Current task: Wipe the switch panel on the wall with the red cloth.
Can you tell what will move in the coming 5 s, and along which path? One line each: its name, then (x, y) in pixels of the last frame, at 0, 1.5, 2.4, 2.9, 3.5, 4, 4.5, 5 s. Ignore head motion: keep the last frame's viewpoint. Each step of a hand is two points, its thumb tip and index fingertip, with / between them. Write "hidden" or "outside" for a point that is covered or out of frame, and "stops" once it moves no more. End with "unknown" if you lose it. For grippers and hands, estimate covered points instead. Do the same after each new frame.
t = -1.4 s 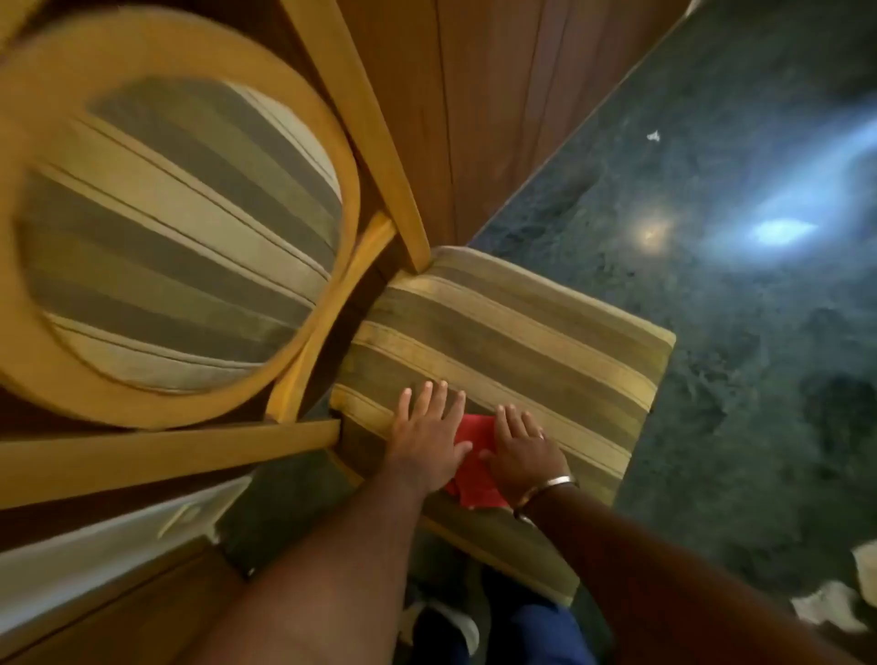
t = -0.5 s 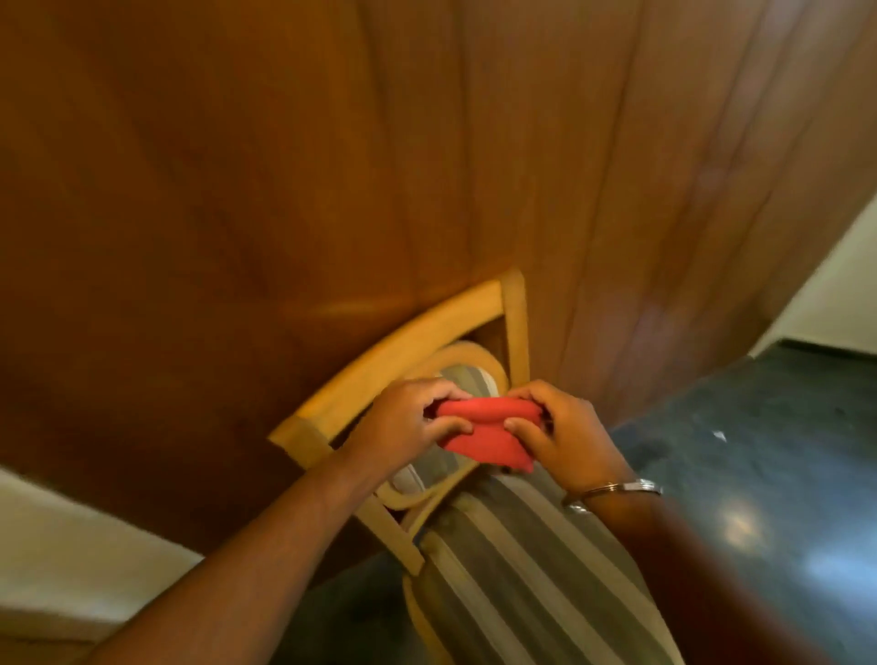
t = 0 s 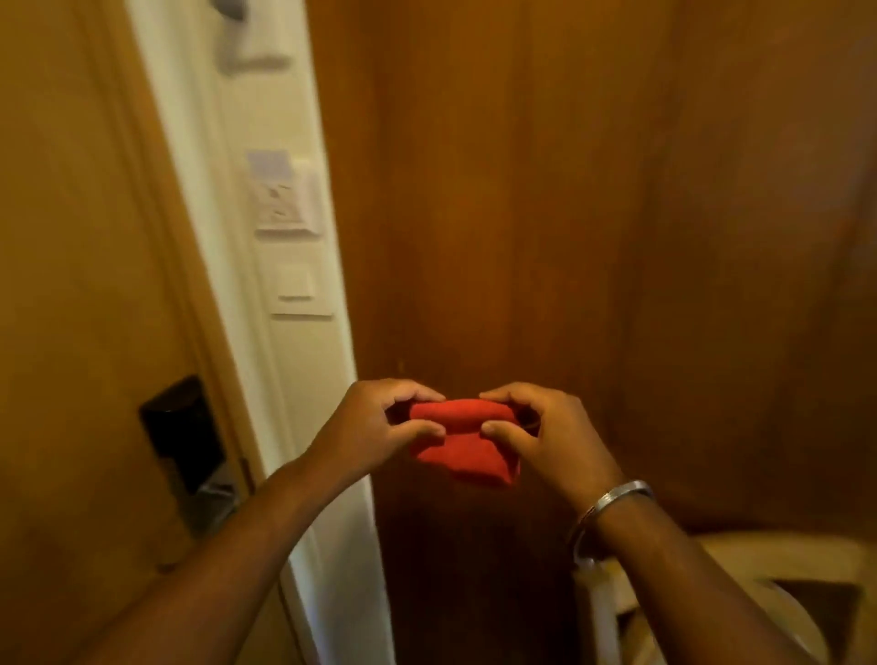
red cloth: (465, 437) (253, 216) (250, 217) (249, 208) (229, 198) (255, 222) (258, 228) (234, 210)
left hand: (449, 427)/(450, 403) (296, 264)/(250, 204) (293, 262)/(246, 205) (295, 263)/(246, 204) (298, 265)/(244, 204) (307, 283)/(251, 228) (329, 311)/(240, 291) (346, 315)/(261, 286)
right hand: (483, 432)/(476, 403) (274, 251)/(246, 199) (289, 239)/(251, 213) (283, 228)/(258, 201) (236, 202)/(234, 195) (291, 231)/(235, 203) (294, 248)/(244, 210) (264, 228)/(232, 188)

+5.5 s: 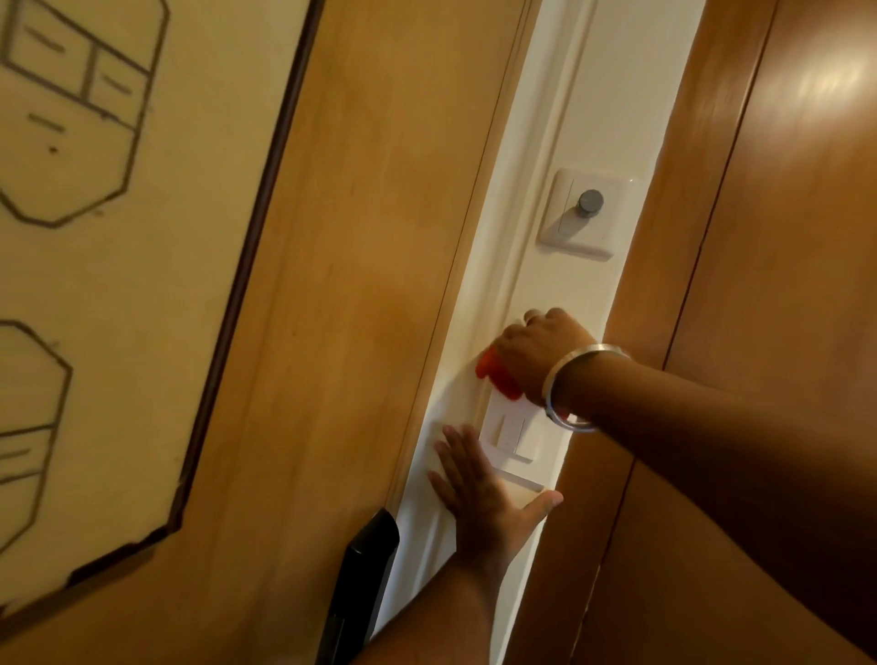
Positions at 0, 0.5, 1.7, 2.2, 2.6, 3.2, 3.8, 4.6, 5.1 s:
red cloth: (504, 370) (516, 408) (559, 398) (536, 411) (533, 413) (576, 383) (560, 396) (543, 365) (536, 377)
left hand: (567, 496)/(467, 428) (566, 493)/(469, 429) (542, 429)/(495, 336) stops
right hand: (511, 381)/(497, 346) (541, 423)/(499, 376) (590, 427)/(543, 371) (560, 431)/(516, 384) (554, 430)/(510, 381) (608, 415)/(569, 355) (588, 420)/(538, 366) (548, 402)/(525, 363) (541, 412)/(512, 378)

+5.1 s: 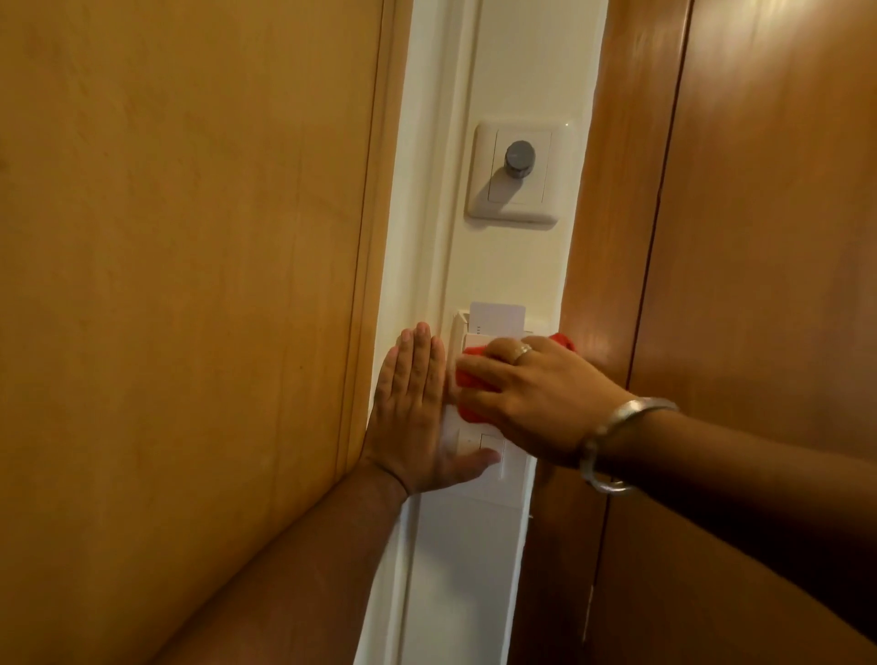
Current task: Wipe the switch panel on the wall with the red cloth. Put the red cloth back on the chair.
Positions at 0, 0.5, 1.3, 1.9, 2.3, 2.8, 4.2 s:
red cloth: (486, 383) (550, 404) (497, 365) (527, 364) (535, 376) (725, 453) hidden
left hand: (501, 439)/(438, 340) (499, 441)/(436, 337) (501, 437)/(435, 338) (502, 444)/(436, 339) (499, 444)/(436, 338) (712, 425)/(680, 369) outside
right hand: (497, 424)/(457, 388) (567, 435)/(534, 395) (496, 387)/(474, 356) (541, 399)/(512, 355) (542, 413)/(519, 373) (732, 506)/(758, 431) unknown

